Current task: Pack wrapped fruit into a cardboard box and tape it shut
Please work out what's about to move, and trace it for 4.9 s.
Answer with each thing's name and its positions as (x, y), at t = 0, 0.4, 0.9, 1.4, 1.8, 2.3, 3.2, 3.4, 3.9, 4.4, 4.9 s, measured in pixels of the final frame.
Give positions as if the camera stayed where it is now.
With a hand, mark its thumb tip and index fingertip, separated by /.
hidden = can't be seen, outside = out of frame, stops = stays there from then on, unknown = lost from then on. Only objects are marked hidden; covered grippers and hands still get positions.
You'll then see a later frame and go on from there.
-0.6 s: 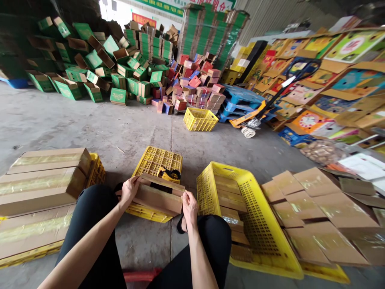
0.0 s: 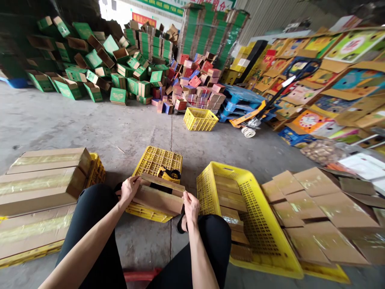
left hand: (140, 177)/(141, 178) (139, 178)/(140, 178) (139, 179)/(141, 180) (139, 180)/(140, 180) (141, 179)/(141, 181) (141, 181)/(140, 180) (141, 182)/(138, 179) (141, 182)/(138, 179) (140, 183)/(139, 181) (144, 183)/(140, 182) (146, 184)/(147, 176)
right hand: (185, 190)/(181, 195) (185, 191)/(182, 194) (185, 194)/(183, 192) (181, 195)/(180, 193) (181, 196)/(180, 194) (181, 196)/(180, 195) (182, 195)/(181, 195) (182, 196)/(184, 192) (182, 195)/(181, 194) (183, 192)/(182, 192) (179, 192)/(179, 184)

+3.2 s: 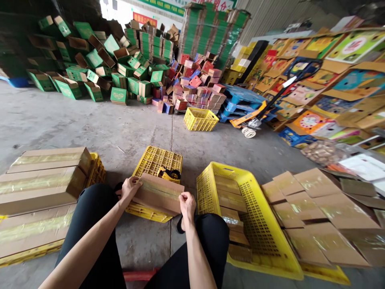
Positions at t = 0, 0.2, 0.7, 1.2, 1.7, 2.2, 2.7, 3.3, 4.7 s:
brown cardboard box: (158, 194) (158, 194) (158, 194) (160, 195) (159, 193) (159, 192) (162, 190) (161, 189) (146, 190)
yellow tape dispenser: (170, 173) (170, 173) (170, 173) (170, 173) (170, 173) (170, 173) (168, 173) (165, 169) (155, 179)
left hand: (141, 182)/(138, 179) (141, 182)/(138, 178) (140, 183)/(139, 181) (143, 183)/(140, 182) (146, 184)/(147, 176) (148, 184)/(147, 176) (149, 184)/(148, 177) (148, 183)/(148, 176) (139, 175)/(138, 177)
right hand: (182, 196)/(181, 195) (182, 196)/(184, 192) (182, 195)/(181, 194) (183, 193)/(182, 192) (179, 192)/(179, 184) (161, 190)/(163, 182) (167, 176)/(169, 175) (159, 161)/(162, 170) (148, 174)/(153, 181)

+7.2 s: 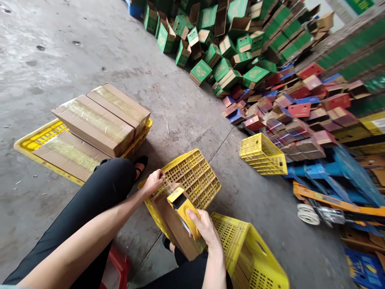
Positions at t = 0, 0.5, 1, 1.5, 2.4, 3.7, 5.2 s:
brown cardboard box: (174, 224) (175, 224) (177, 226) (183, 233) (192, 240) (197, 250) (196, 249)
yellow tape dispenser: (185, 212) (185, 213) (187, 214) (188, 217) (189, 222) (193, 229) (200, 246)
left hand: (163, 176)/(164, 178) (166, 184)/(166, 186) (168, 187)/(168, 184) (167, 202)/(178, 189) (171, 226)/(179, 194) (165, 233)/(182, 205) (166, 236)/(184, 209)
right hand: (186, 211)/(187, 219) (188, 212)/(188, 221) (190, 213)/(189, 221) (192, 214)/(190, 223) (191, 219)/(193, 231) (193, 224)/(195, 235) (200, 241)/(201, 252)

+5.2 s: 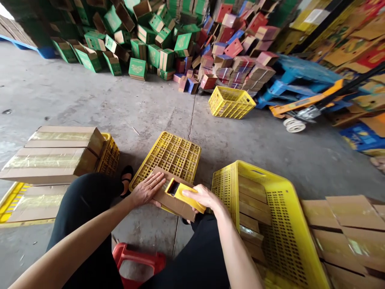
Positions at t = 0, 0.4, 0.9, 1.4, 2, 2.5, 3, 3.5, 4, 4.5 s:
brown cardboard box: (170, 196) (170, 196) (171, 195) (167, 191) (166, 190) (165, 191) (160, 185) stops
yellow tape dispenser: (185, 195) (183, 195) (188, 200) (184, 197) (185, 200) (187, 202) (178, 197) (179, 197) (184, 202) (185, 204)
left hand: (160, 207)/(166, 179) (159, 207)/(167, 180) (163, 211)/(171, 182) (158, 201)/(168, 179) (163, 210)/(172, 184) (161, 207)/(171, 184) (157, 203)/(165, 178) (160, 208)/(168, 179) (162, 208)/(170, 182) (163, 212)/(172, 185)
right hand: (182, 192)/(188, 199) (179, 191)/(185, 200) (185, 198)/(191, 205) (183, 192)/(187, 203) (183, 196)/(189, 205) (186, 197)/(190, 209) (175, 191)/(180, 200) (178, 194)/(183, 204) (182, 196)/(185, 207) (182, 200)/(187, 209)

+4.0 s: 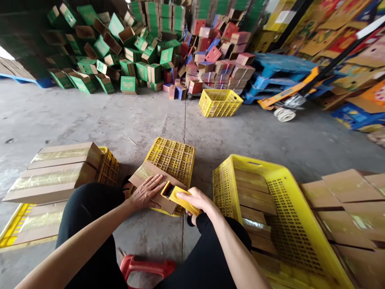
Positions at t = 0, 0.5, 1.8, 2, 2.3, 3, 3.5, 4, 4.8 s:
yellow tape dispenser: (180, 197) (181, 199) (188, 207) (187, 206) (187, 207) (191, 209) (189, 208) (186, 208) (191, 212)
left hand: (162, 209)/(167, 182) (163, 212)/(169, 184) (168, 217)/(175, 188) (169, 217)/(175, 188) (169, 217)/(176, 189) (170, 218)/(177, 189) (161, 212)/(170, 186) (167, 218)/(174, 187) (170, 216)/(177, 195)
right hand: (178, 193)/(182, 202) (178, 196)/(184, 204) (185, 202)/(191, 211) (185, 202)/(191, 212) (185, 204)/(190, 213) (187, 204)/(193, 217) unknown

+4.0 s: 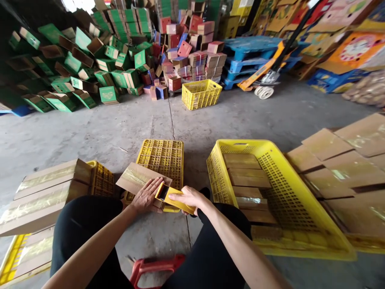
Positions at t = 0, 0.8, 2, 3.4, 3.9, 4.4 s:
yellow tape dispenser: (176, 198) (180, 200) (188, 203) (190, 203) (196, 205) (194, 204)
left hand: (163, 213)/(164, 182) (165, 211)/(167, 189) (170, 210)/(171, 185) (169, 196)/(165, 178) (168, 197)/(165, 178) (167, 200)/(165, 179)
right hand: (169, 195)/(177, 203) (173, 196)/(183, 206) (184, 201)/(193, 210) (187, 201)/(196, 209) (190, 201)/(198, 211) unknown

